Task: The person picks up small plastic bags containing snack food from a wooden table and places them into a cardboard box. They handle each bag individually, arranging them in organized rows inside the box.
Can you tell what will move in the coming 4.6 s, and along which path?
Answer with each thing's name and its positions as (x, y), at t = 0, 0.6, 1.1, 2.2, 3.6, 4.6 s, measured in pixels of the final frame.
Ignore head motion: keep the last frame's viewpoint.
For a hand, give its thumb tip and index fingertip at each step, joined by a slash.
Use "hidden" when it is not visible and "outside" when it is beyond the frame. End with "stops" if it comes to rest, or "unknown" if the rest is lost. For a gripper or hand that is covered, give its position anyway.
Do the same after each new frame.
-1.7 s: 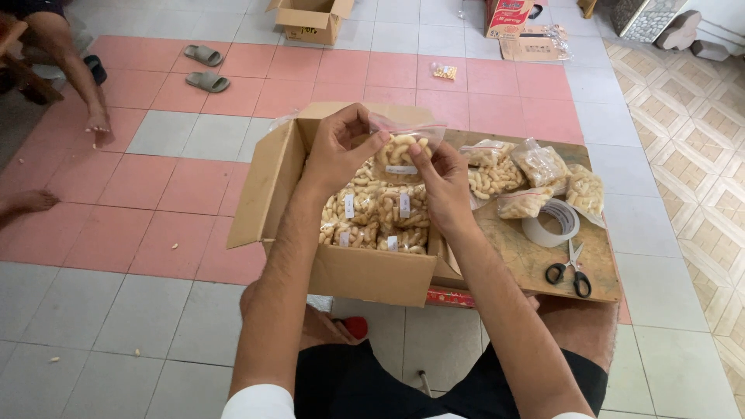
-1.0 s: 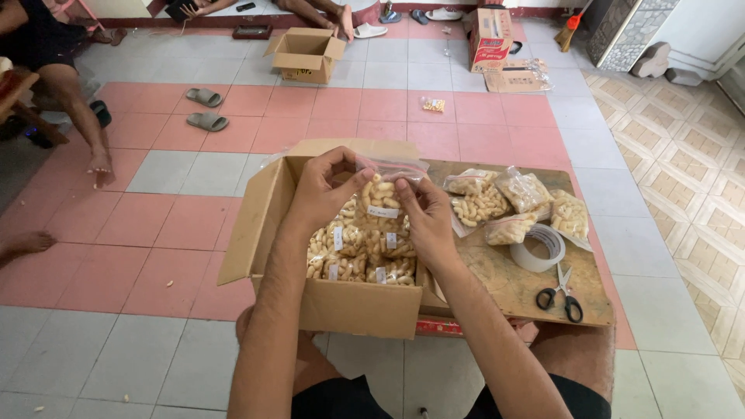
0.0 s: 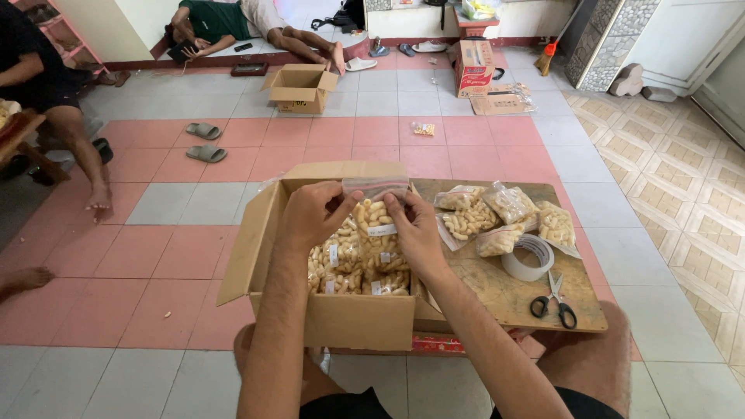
clear zip bag of snacks: (376, 215) (376, 215) (377, 213) (375, 216) (365, 201) (371, 211)
left hand: (357, 197)/(337, 212) (358, 198)/(336, 212) (357, 193)/(341, 213) (355, 197)/(338, 214) (350, 178)/(343, 201) (368, 205)/(363, 198)
right hand: (386, 190)/(373, 195) (386, 195)/(373, 199) (388, 195)/(378, 200) (386, 198)/(377, 203) (389, 195)/(388, 184) (384, 204)/(387, 202)

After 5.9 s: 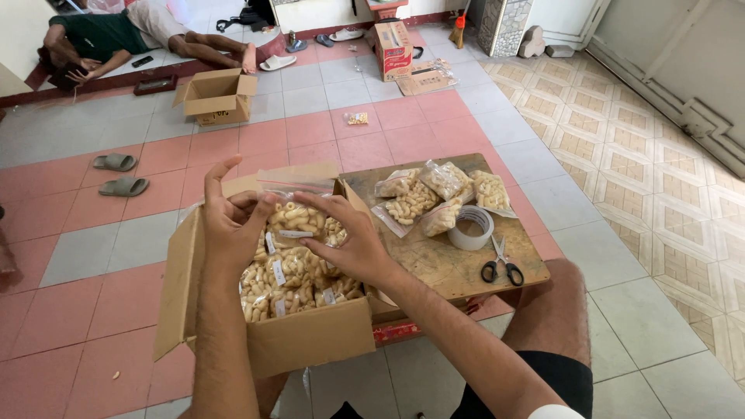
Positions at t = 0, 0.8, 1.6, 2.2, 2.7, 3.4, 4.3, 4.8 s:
clear zip bag of snacks: (296, 215) (290, 210) (297, 211) (341, 201) (352, 196) (384, 184) (351, 197) (275, 220)
left hand: (270, 193)/(235, 157) (296, 234)/(267, 168) (301, 226)/(292, 198) (341, 285)/(340, 304) (340, 282)/(341, 274) (332, 269)/(340, 256) (274, 306)/(294, 305) (248, 302)/(267, 298)
right hand: (295, 240)/(293, 187) (293, 227)/(304, 195) (289, 234)/(297, 197) (354, 203)/(370, 184) (363, 192)/(373, 152) (392, 181)/(406, 145) (355, 194)/(371, 169) (279, 222)/(288, 198)

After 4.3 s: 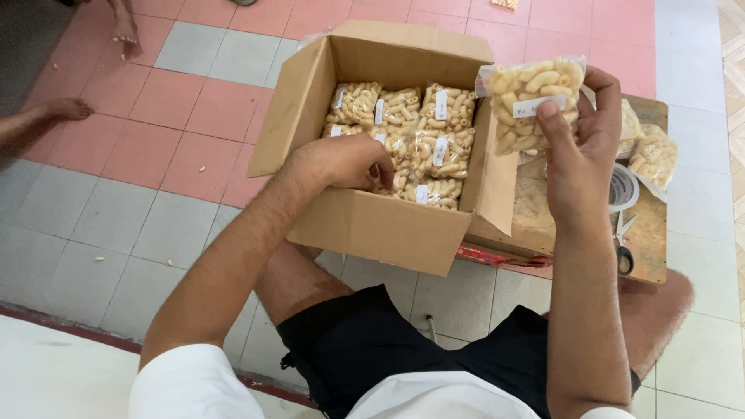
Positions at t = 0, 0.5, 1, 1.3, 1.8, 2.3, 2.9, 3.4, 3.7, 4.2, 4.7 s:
clear zip bag of snacks: (534, 104) (424, 95) (380, 102) (394, 102) (411, 105) (417, 104) (413, 102) (394, 101) stops
left hand: (370, 185)/(387, 192) (345, 169)/(363, 173) (367, 106)/(368, 88) (386, 125)/(383, 93) (389, 128)/(402, 101) (395, 138)/(416, 108) (398, 132)/(415, 90) (419, 170)/(413, 134) (405, 164)/(406, 145) (405, 161)/(401, 145) (403, 153)/(398, 143)
right hand: (544, 102)/(574, 75) (427, 98)/(448, 72) (387, 106)/(386, 84) (409, 126)/(406, 107) (435, 127)/(432, 105) (439, 133)/(434, 120) (433, 123)/(426, 111) (445, 113)/(427, 114) (474, 200)/(463, 160) (540, 185)/(542, 153) (561, 182)/(574, 161)

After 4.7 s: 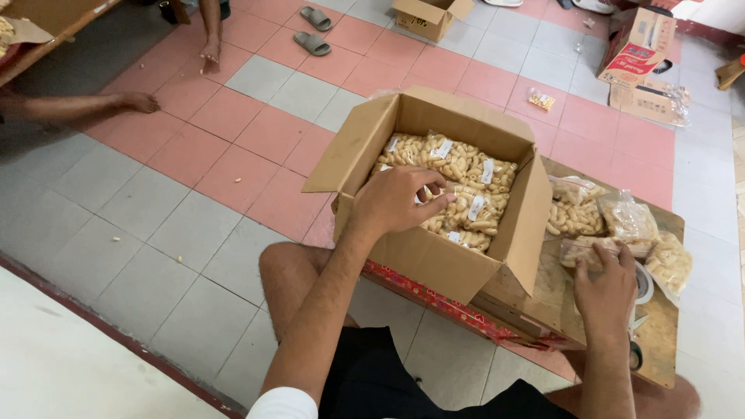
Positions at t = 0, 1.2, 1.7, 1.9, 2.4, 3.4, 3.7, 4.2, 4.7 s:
clear zip bag of snacks: (594, 250) (446, 183) (444, 175) (453, 170) (455, 174) (458, 187) (456, 178) (450, 170) (448, 170)
left hand: (453, 197)/(446, 190) (437, 179)/(422, 127) (437, 175)/(429, 150) (437, 169)/(428, 142) (435, 172)/(415, 137) (450, 209)/(452, 166) (441, 202)/(440, 159) (440, 192)/(433, 149) (442, 191)/(432, 149)
right hand: (581, 261)/(596, 245) (455, 194)/(468, 148) (446, 205)/(444, 189) (447, 204)/(457, 163) (439, 208)/(458, 162) (443, 202)/(466, 175) (448, 199)/(476, 167) (458, 188)/(496, 164) (449, 197)/(472, 179)

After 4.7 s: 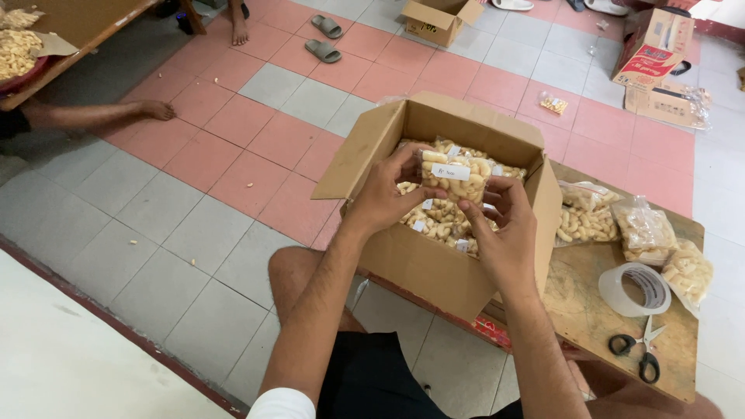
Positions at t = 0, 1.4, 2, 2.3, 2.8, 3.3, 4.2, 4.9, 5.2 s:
clear zip bag of snacks: (454, 176) (522, 168) (459, 162) (422, 132) (413, 142) stops
left hand: (448, 197)/(438, 155) (406, 136)/(400, 148) (387, 155)/(381, 136) (387, 153)/(384, 138) (394, 158)/(383, 137) (392, 160)/(381, 136) (406, 166)/(413, 147) (413, 180)/(425, 159) (416, 185)/(424, 167)
right hand: (455, 203)/(478, 185) (537, 187)/(571, 195) (480, 160)/(484, 151) (417, 141)/(429, 117) (401, 153)/(407, 135) (416, 166)/(419, 144) (493, 181)/(482, 177) (504, 181)/(490, 178) (513, 192)/(500, 187)

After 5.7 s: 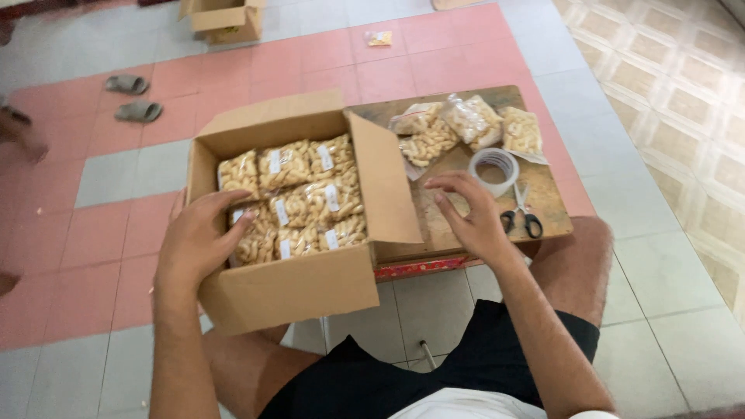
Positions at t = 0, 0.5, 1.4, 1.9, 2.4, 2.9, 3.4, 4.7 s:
clear zip bag of snacks: (521, 133) (521, 134) (343, 173) (273, 190) (283, 197) (279, 195) (263, 200) (255, 173)
left hand: (250, 218)/(250, 195) (255, 215)/(256, 202) (295, 217)/(274, 172) (236, 192)/(240, 184) (252, 195)/(254, 196) (245, 189)/(246, 188) (221, 189)/(202, 196) (261, 190)/(224, 167)
right hand: (436, 194)/(424, 184) (543, 176)/(520, 164) (360, 168)/(354, 153) (279, 183)/(270, 163) (281, 192)/(291, 186) (298, 165)/(309, 144) (264, 245)/(250, 178) (279, 187)/(291, 130)

